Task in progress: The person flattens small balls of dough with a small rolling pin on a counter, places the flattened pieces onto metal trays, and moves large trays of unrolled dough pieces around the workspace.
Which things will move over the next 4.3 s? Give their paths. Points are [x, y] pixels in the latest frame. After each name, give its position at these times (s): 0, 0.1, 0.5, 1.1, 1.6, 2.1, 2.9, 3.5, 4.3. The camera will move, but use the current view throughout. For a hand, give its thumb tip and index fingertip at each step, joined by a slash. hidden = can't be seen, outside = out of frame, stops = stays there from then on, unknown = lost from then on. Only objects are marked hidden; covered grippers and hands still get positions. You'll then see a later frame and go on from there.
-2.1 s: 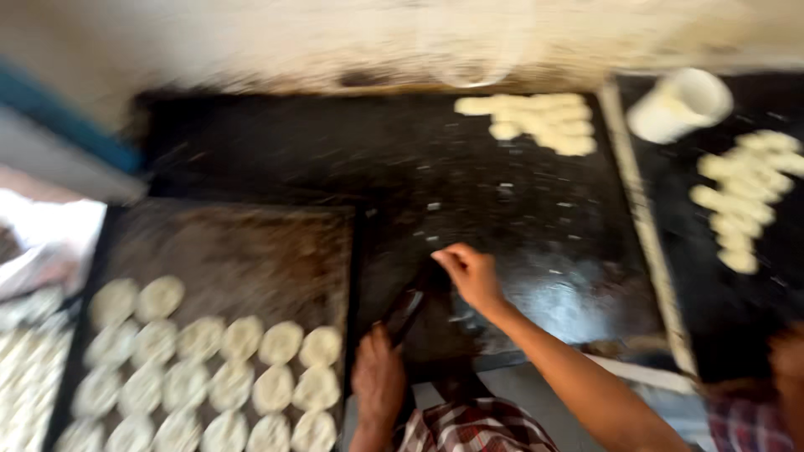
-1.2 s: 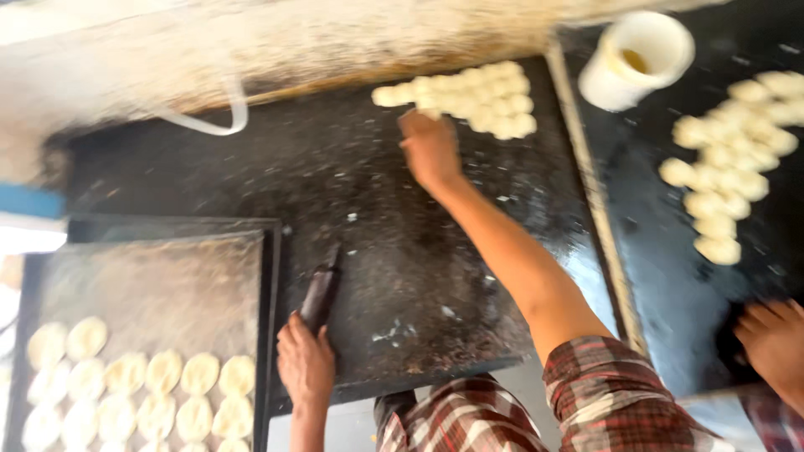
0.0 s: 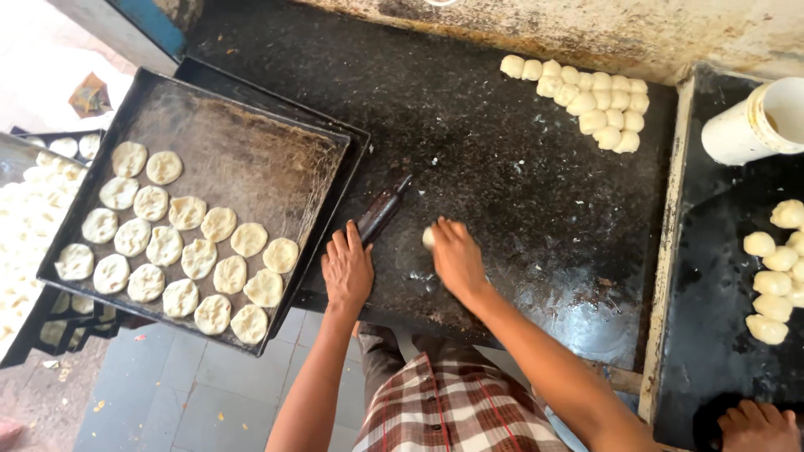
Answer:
dark wooden rolling pin: [376, 218] [378, 221] [375, 218] [391, 230] [391, 264] [386, 254] [378, 239] [370, 243] [373, 232]
small pale dough piece: [432, 236] [437, 217] [431, 230] [421, 250] [421, 250] [326, 255] [209, 175] stops
small pale dough piece: [627, 142] [627, 142] [627, 142] [627, 142] [627, 142] [627, 142] [627, 142] [635, 141] [442, 235]
left hand: [370, 247]/[347, 222] [371, 247]/[348, 221] [370, 247]/[348, 221] [391, 258]/[367, 236] [383, 273]/[366, 242] [355, 266]/[336, 244] [360, 272]/[345, 245] [366, 267]/[344, 248] [369, 255]/[343, 236]
right hand: [432, 248]/[435, 227] [438, 229]/[429, 215] [438, 242]/[426, 222] [420, 266]/[428, 235] [440, 246]/[447, 226] [327, 248]/[322, 243] [446, 201]/[444, 196] [631, 157]/[639, 139] [442, 243]/[440, 208]

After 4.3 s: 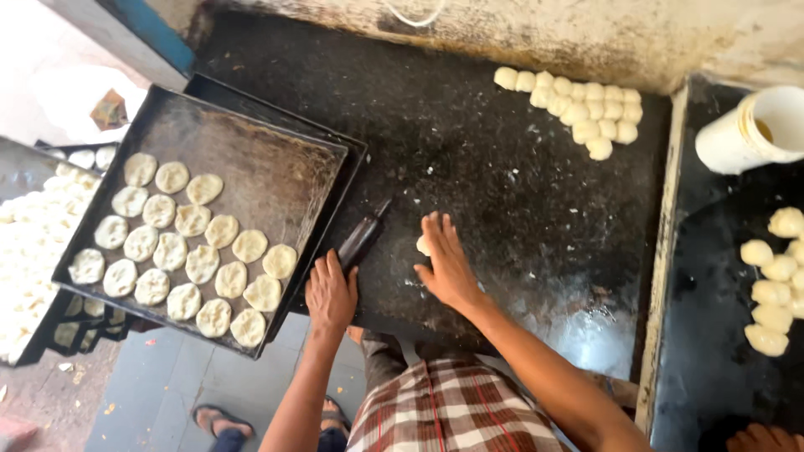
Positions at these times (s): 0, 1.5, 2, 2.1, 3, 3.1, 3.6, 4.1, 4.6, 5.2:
dark wooden rolling pin: [358, 240] [347, 239] [371, 237] [370, 239] [367, 234] [366, 234] [369, 227] [386, 240] [411, 241] [391, 242]
small pale dough piece: [427, 245] [405, 259] [232, 183] [239, 184] stops
small pale dough piece: [599, 148] [599, 148] [599, 148] [599, 148] [549, 162] [470, 226] [457, 232] [444, 238] [431, 245] [356, 251]
left hand: [353, 263]/[328, 244] [346, 259]/[321, 245] [355, 275]/[344, 253] [352, 275]/[343, 252] [360, 263]/[338, 241] [363, 260]/[340, 238] [366, 259]/[343, 236] [395, 248]/[377, 222] [409, 259]/[390, 228] [361, 263]/[340, 242]
right hand: [426, 253]/[424, 218] [400, 258]/[404, 250] [241, 182]/[224, 182] [254, 171]/[239, 169] [553, 182]/[550, 165] [491, 227]/[484, 206] [430, 259]/[419, 230] [402, 268]/[405, 223] [446, 205]/[451, 208] [344, 238]/[342, 233]

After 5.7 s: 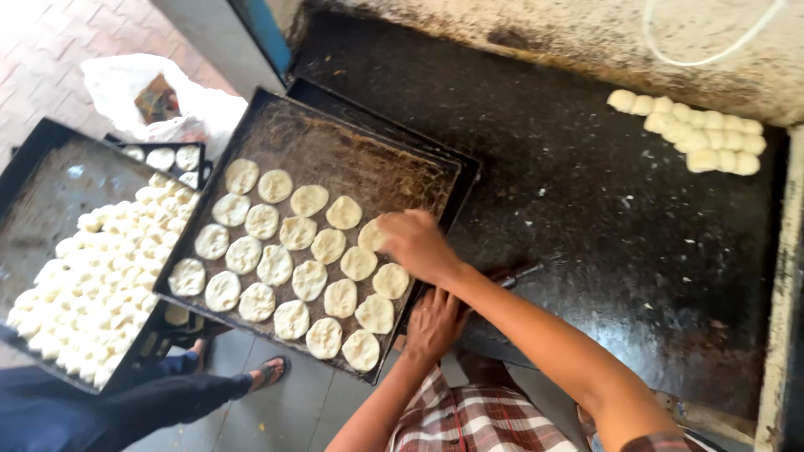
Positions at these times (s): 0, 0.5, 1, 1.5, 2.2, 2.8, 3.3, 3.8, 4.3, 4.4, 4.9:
dark wooden rolling pin: [484, 286] [484, 294] [483, 287] [489, 276] [545, 306] [477, 283] [487, 283] [490, 272] [491, 265] [491, 258] [496, 270]
small pale dough piece: [726, 161] [726, 161] [587, 264] [548, 289] [566, 297] [427, 246] [411, 241] stops
small pale dough piece: [657, 122] [657, 122] [657, 122] [657, 122] [657, 122] [657, 122] [657, 122] [685, 138] [602, 270] [588, 246] [607, 310]
left hand: [469, 311]/[455, 288] [472, 314]/[455, 288] [480, 305]/[456, 288] [489, 299]/[461, 283] [538, 315]/[527, 276] [472, 302]/[453, 283] [473, 305]/[459, 277] [477, 295]/[460, 268] [484, 287]/[464, 264] [484, 287]/[464, 264] [497, 289]/[471, 267]
right hand: [383, 246]/[383, 239] [596, 187]/[600, 180] [624, 273]/[616, 259] [558, 301]/[553, 274] [591, 284]/[588, 272] [446, 256]/[437, 250] [547, 221]/[540, 220] [684, 149]/[687, 128] [580, 281]/[593, 255] [566, 259]/[564, 241] [538, 318]/[544, 284]

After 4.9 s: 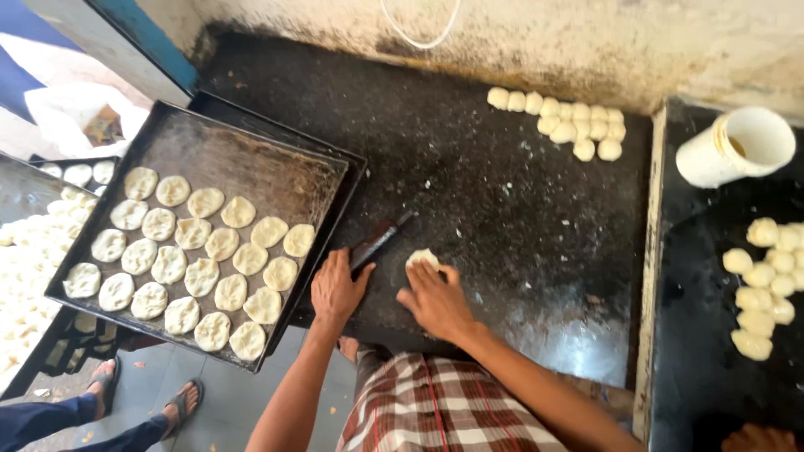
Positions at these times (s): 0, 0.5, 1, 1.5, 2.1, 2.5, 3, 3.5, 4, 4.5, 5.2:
dark wooden rolling pin: [372, 246] [400, 263] [353, 234] [379, 244] [400, 284] [400, 231] [357, 220] hidden hidden hidden hidden
small pale dough piece: [422, 262] [300, 218] [300, 218] [300, 218] [405, 233] [418, 243] [405, 240] [281, 220] [124, 144] [135, 155] [147, 148]
left hand: [374, 264]/[348, 246] [393, 278]/[379, 236] [356, 261]/[332, 243] [350, 269]/[354, 245] [366, 292]/[379, 270] [390, 246]/[379, 218] [363, 239]/[336, 228] [351, 263]/[346, 238] [367, 278]/[367, 258] stops
right hand: [406, 285]/[410, 253] [438, 239]/[435, 235] [406, 250]/[415, 226] [394, 247]/[395, 211] [427, 225]/[427, 220] [434, 202]/[436, 201] [409, 240]/[412, 229] [289, 220]/[289, 209] [141, 138]/[135, 140] [141, 156]/[134, 137] [171, 164]/[170, 150]

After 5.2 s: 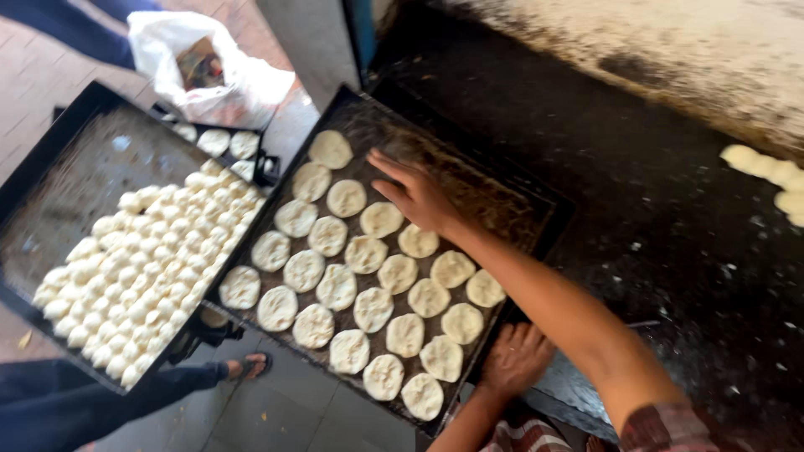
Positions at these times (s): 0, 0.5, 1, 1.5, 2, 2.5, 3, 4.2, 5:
dark wooden rolling pin: hidden [571, 333] [564, 319] [564, 312] [577, 319] [620, 334] [568, 330] [576, 336] [559, 294]
small pale dough piece: [739, 157] [739, 157] [714, 201] [680, 277] [646, 353] [635, 357] [614, 360] [365, 119] [365, 119]
left hand: [541, 354]/[547, 333] [543, 350]/[540, 319] [546, 340]/[534, 309] [549, 335]/[536, 307] [568, 346]/[549, 317] [611, 354]/[596, 308] [554, 344]/[537, 318] [549, 352]/[543, 316] [547, 319]/[532, 289]
right hand: [384, 187]/[375, 165] [713, 215]/[733, 199] [727, 212]/[727, 194] [653, 325]/[639, 296] [601, 413]/[638, 355] [674, 316]/[673, 303] [613, 354]/[610, 344] [684, 193]/[692, 178] [635, 321]/[646, 294]

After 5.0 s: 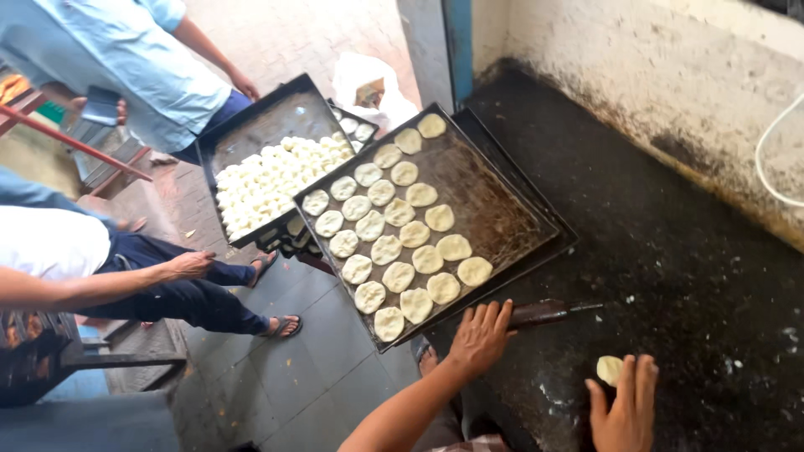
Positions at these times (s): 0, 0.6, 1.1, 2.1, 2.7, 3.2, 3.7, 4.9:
dark wooden rolling pin: [530, 314] [527, 321] [563, 359] hidden hidden [534, 349] [536, 336] [570, 396]
small pale dough piece: [611, 370] [573, 379] [572, 388] [421, 158] [427, 164] stops
small pale dough piece: outside outside outside outside outside outside [629, 395] [594, 398]
left hand: [513, 333]/[506, 298] [519, 341]/[508, 306] [551, 376]/[547, 330] [511, 363]/[514, 338] [510, 371]/[514, 348] [514, 353]/[515, 321] [520, 347]/[516, 315] [550, 400]/[562, 361]
right hand: [598, 371]/[619, 350] [520, 394]/[564, 364] [615, 357]/[612, 355] [428, 165]/[422, 158] [519, 218]/[517, 222] outside [616, 407]/[643, 388] [628, 394]/[632, 383]

